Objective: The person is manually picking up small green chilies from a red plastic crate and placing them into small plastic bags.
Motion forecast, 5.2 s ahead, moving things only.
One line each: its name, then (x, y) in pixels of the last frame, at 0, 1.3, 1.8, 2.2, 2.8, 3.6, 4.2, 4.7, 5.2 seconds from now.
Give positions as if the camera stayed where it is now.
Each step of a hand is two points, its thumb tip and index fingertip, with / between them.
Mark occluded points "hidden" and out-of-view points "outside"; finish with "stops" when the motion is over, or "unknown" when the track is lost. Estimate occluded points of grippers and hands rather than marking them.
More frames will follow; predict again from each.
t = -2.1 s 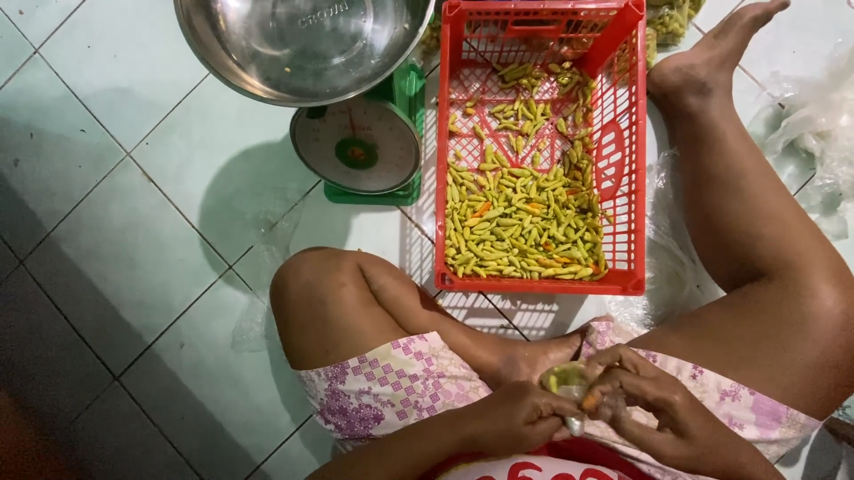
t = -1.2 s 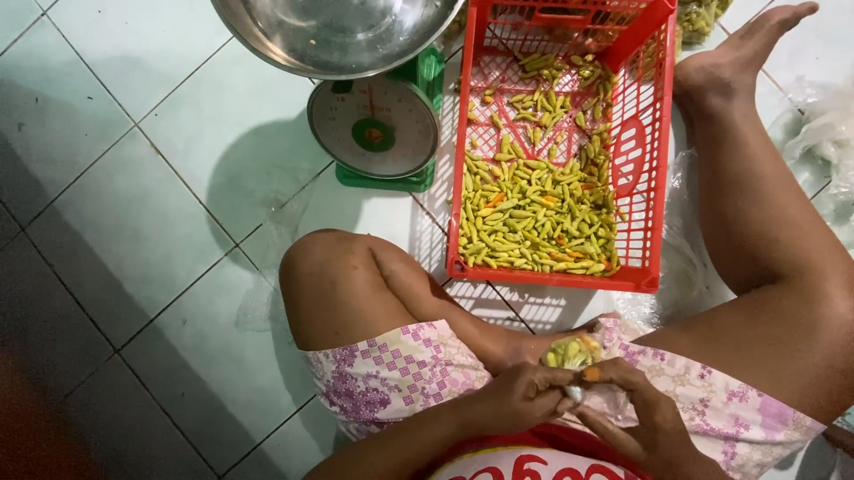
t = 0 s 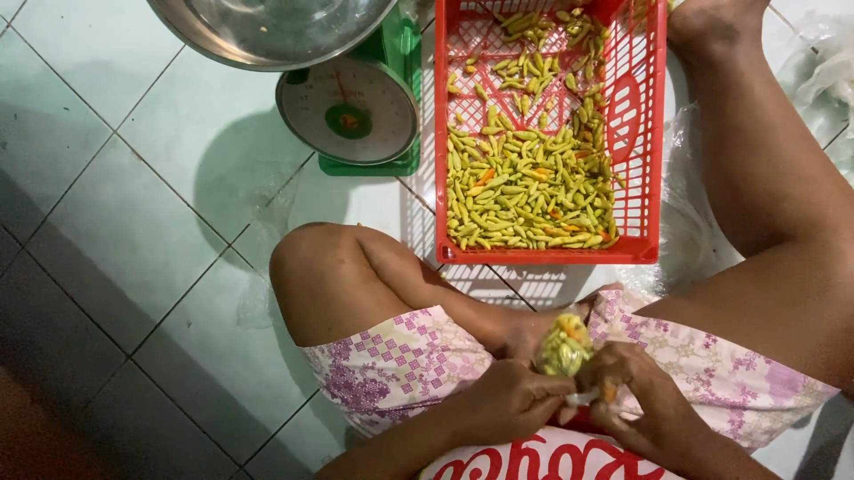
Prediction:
small knotted bag of green chilies: (564, 351) (558, 331) (549, 323) (557, 317) (567, 321) (550, 309) (561, 321) (566, 306) (575, 304)
left hand: (557, 404)/(576, 406) (540, 388)/(557, 385) (545, 377)/(549, 378) (543, 368)/(553, 378) (550, 367)/(558, 357) (541, 354)/(552, 347) (539, 342)/(551, 346) (549, 332)/(556, 333) (556, 345)/(573, 338)
right hand: (589, 408)/(598, 391) (577, 380)/(576, 352) (571, 389)/(571, 339) (565, 375)/(593, 339) (573, 390)/(610, 367) (567, 367)/(581, 351) (580, 370)/(621, 366) (586, 364)/(618, 356) (605, 372)/(639, 362)

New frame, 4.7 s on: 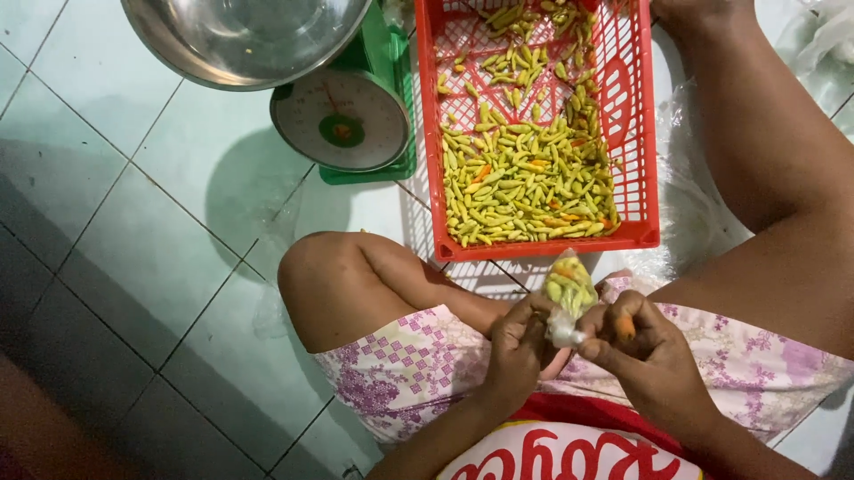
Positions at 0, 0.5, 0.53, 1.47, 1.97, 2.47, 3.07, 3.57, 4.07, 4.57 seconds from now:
small knotted bag of green chilies: (568, 293) (578, 291) (578, 289) outside hidden hidden hidden hidden hidden hidden
red plastic crate: (536, 113) (536, 113) (536, 113) (536, 113) (536, 113) (530, 113) (539, 90) (557, 71) stops
left hand: (552, 320)/(559, 321) (561, 333)/(577, 326) (561, 332)/(577, 325) (515, 308)/(536, 309) (523, 315)/(543, 319) (530, 355)/(552, 361) (555, 416)/(577, 419) (576, 451)/(588, 461) (577, 442)/(596, 451) (557, 423)/(569, 429)
right hand: (590, 351)/(623, 341) (610, 358)/(645, 346) (612, 357)/(645, 344) outside (572, 253)/(561, 224) (565, 240)/(558, 214) (569, 226)/(568, 204) (576, 213)/(569, 159) (491, 286)/(460, 284) (547, 227)/(562, 213)

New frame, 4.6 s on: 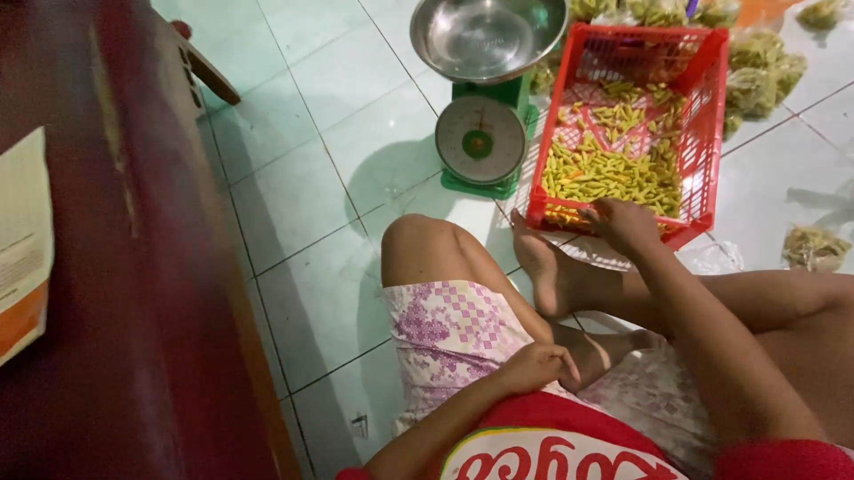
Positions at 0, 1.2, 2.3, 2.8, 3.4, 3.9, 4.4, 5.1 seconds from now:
narrow clear plastic bag: hidden hidden (364, 163) (446, 124) (533, 155) (550, 200) (538, 170) (519, 170)
narrow clear plastic bag: hidden hidden (371, 156) (441, 97) (525, 108) (538, 141) (717, 133) hidden
left hand: (560, 370)/(571, 381) (393, 194)/(390, 183) (364, 180)/(359, 193) (454, 127)/(452, 136) (536, 145)/(530, 158) (548, 163)/(532, 180) (559, 160)/(559, 168) (534, 141)/(533, 142)
right hand: (585, 213)/(600, 213) (589, 222)/(595, 219) (568, 205)/(570, 196) (558, 199)/(556, 181) (584, 169)/(574, 162) (587, 201)/(574, 205) (714, 176)/(715, 167) (564, 231)/(550, 223)

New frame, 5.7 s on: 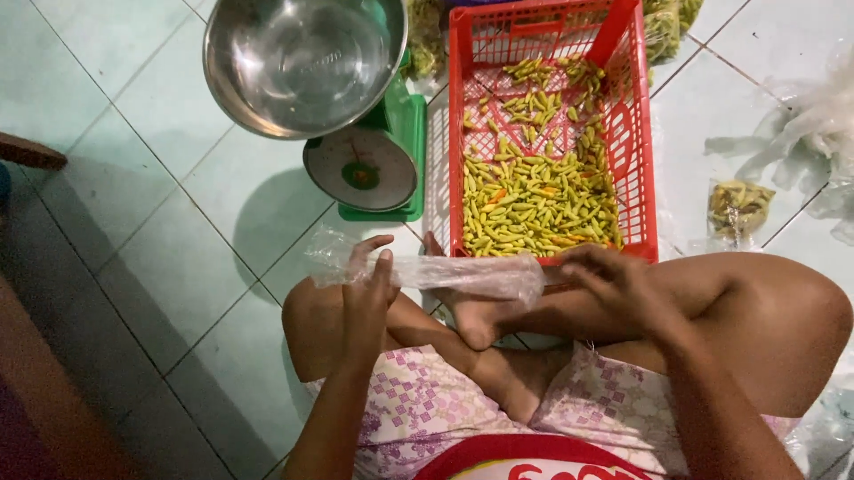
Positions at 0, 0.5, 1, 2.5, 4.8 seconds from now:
narrow clear plastic bag: (427, 271) (426, 280) (428, 288) (463, 288) hidden
single dark chili: hidden hidden hidden (597, 167) outside
left hand: (388, 254)/(392, 237) (392, 269)/(398, 260) (402, 274)/(408, 264) (427, 284)/(434, 281) unknown
right hand: (563, 272)/(557, 256) (586, 189)/(580, 181) (567, 185)/(566, 181) (613, 168)/(600, 156) outside

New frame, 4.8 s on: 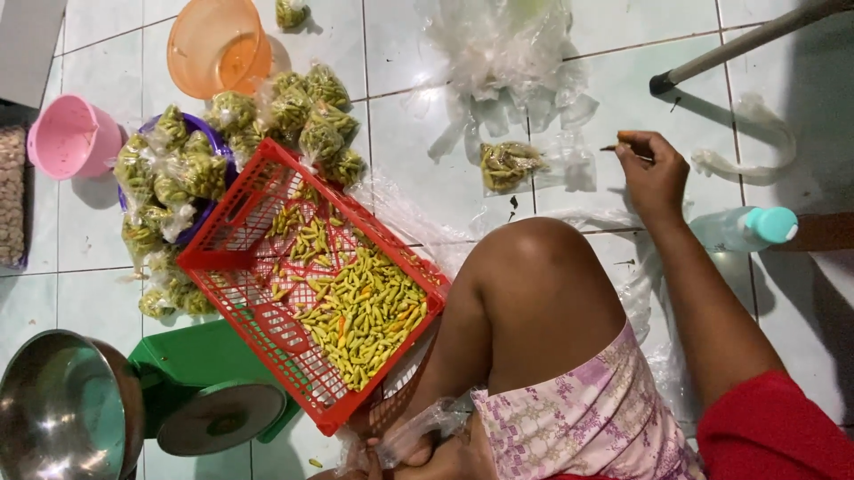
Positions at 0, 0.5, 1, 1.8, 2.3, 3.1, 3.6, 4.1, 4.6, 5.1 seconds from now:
narrow clear plastic bag: hidden (414, 429) (412, 450) (388, 463) (379, 469) (343, 419) (324, 466) (339, 448) (310, 448) (341, 454)
open bag of brownish chilies: (512, 165) (529, 166) (481, 219) stops
right hand: (619, 149)/(622, 137) (603, 155)/(604, 129) (479, 327)/(460, 309) (434, 436)/(422, 420) (436, 435)/(420, 436) (415, 434)/(370, 391) outside/(320, 474) (376, 472)/(324, 452) (361, 474)/(309, 472) (361, 444)/(328, 412)

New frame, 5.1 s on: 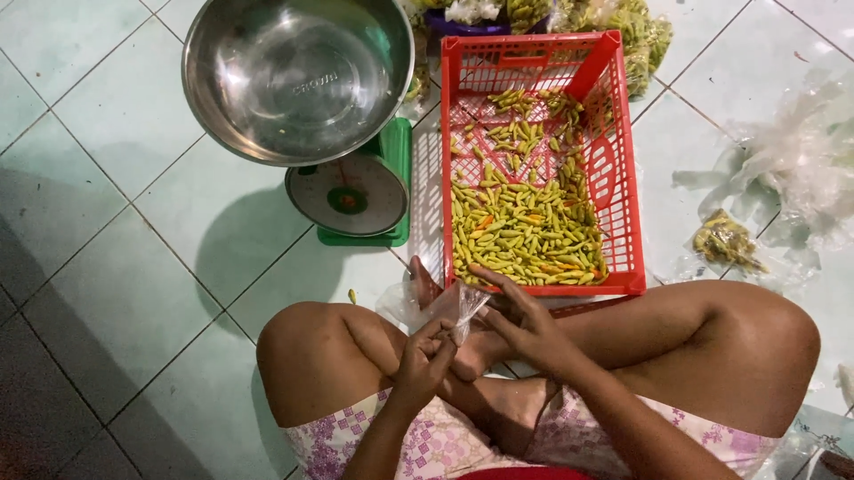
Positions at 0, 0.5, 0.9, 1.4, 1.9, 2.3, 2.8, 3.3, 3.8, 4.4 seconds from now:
narrow clear plastic bag: (434, 307) (435, 300) (429, 292) (447, 276) (464, 259) (468, 259) (474, 261) (483, 262) (502, 230) (512, 200)
handful of green chilies: hidden hidden hidden (545, 256) (576, 226) (565, 232) (567, 219) (565, 240) (567, 235) (516, 210)
left hand: (455, 344)/(458, 332) (441, 336)/(437, 320) (436, 329)/(434, 319) (471, 294)/(472, 286) (506, 259)/(516, 241) (534, 256)/(544, 243) (536, 256)/(544, 242) (540, 266)/(547, 249) (553, 245)/(562, 242) (488, 236)/(493, 212)
right hand: (483, 319)/(471, 268) (542, 256)/(525, 246) (529, 287)/(506, 249) (544, 270)/(532, 252) (576, 229)/(558, 218) (562, 226)/(550, 227) (567, 227)/(546, 202) (566, 260)/(556, 222) (584, 253)/(573, 205) (555, 208)/(545, 202)

